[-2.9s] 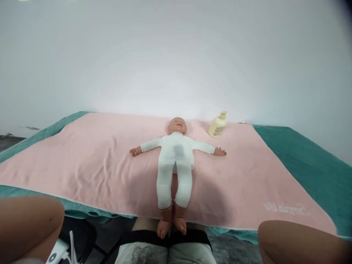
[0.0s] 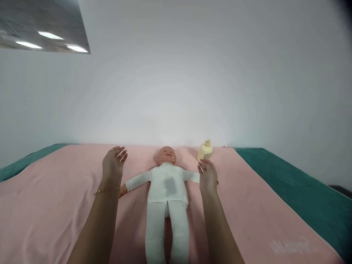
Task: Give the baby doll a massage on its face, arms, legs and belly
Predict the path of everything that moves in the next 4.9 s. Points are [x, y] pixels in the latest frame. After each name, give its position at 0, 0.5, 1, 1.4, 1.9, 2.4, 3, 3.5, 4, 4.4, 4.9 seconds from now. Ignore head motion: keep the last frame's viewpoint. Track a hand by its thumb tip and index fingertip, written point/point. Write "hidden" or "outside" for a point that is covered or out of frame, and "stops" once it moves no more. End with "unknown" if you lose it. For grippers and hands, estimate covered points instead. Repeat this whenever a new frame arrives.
left hand: [122, 150]/[120, 148] [162, 148]/[163, 152] [164, 146]/[165, 150] [165, 148]/[163, 148] [164, 148]/[163, 149] [162, 148]/[162, 149] [163, 149]/[161, 149] [161, 151]/[160, 149] [164, 150]/[160, 150] [162, 149]/[160, 149] [161, 149]/[161, 149]

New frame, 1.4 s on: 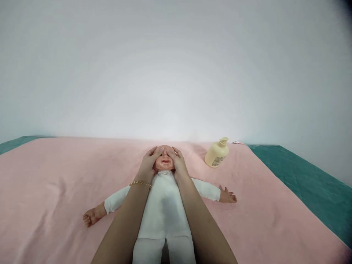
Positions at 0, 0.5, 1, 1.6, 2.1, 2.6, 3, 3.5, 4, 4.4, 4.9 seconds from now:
left hand: [164, 148]/[160, 147] [161, 148]/[160, 148] [159, 148]/[159, 148] [160, 149]/[158, 148] [157, 151]/[156, 147] [162, 150]/[156, 148] [159, 149]/[157, 148] [157, 149]/[157, 148] [162, 150]/[157, 148] [158, 149]/[157, 147] [158, 148]/[157, 147]

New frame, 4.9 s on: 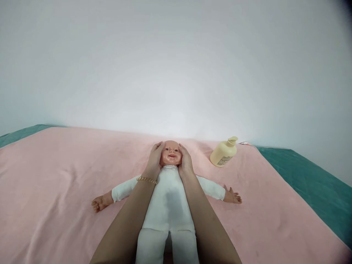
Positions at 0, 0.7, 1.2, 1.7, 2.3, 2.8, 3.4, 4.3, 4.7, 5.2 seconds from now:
left hand: [165, 144]/[164, 143] [167, 145]/[164, 144] [164, 146]/[164, 143] [169, 146]/[163, 144] [165, 144]/[163, 143] [167, 143]/[163, 144] [165, 144]/[163, 144] [162, 146]/[163, 143] [161, 147]/[161, 145] [170, 160]/[161, 144]
right hand: [178, 147]/[179, 144] [177, 147]/[178, 144] [179, 149]/[179, 144] [174, 147]/[178, 145] [178, 148]/[179, 144] [177, 146]/[178, 145] [177, 146]/[178, 145] [179, 148]/[177, 143] [182, 149]/[176, 145] [170, 162]/[180, 146]

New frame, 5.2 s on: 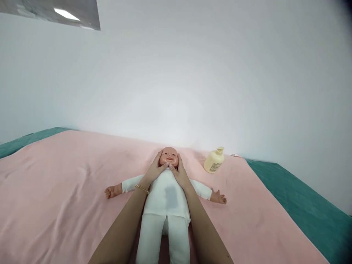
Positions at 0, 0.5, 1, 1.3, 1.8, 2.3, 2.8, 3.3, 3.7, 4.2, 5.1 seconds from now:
right hand: [170, 165]/[179, 153] [170, 163]/[178, 153] [172, 163]/[178, 153] [177, 161]/[178, 153] [171, 164]/[177, 153] [174, 162]/[178, 153] [176, 162]/[178, 153] [171, 164]/[177, 153] [174, 162]/[177, 153] [178, 160]/[177, 152] [172, 162]/[178, 154]

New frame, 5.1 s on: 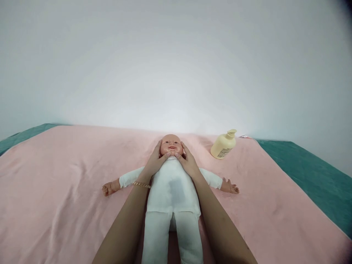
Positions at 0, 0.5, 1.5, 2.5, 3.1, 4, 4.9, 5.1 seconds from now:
right hand: [175, 152]/[180, 141] [180, 149]/[180, 141] [179, 150]/[181, 141] [173, 153]/[180, 141] [178, 150]/[181, 141] [172, 153]/[181, 141] [180, 148]/[181, 141] [181, 148]/[181, 141]

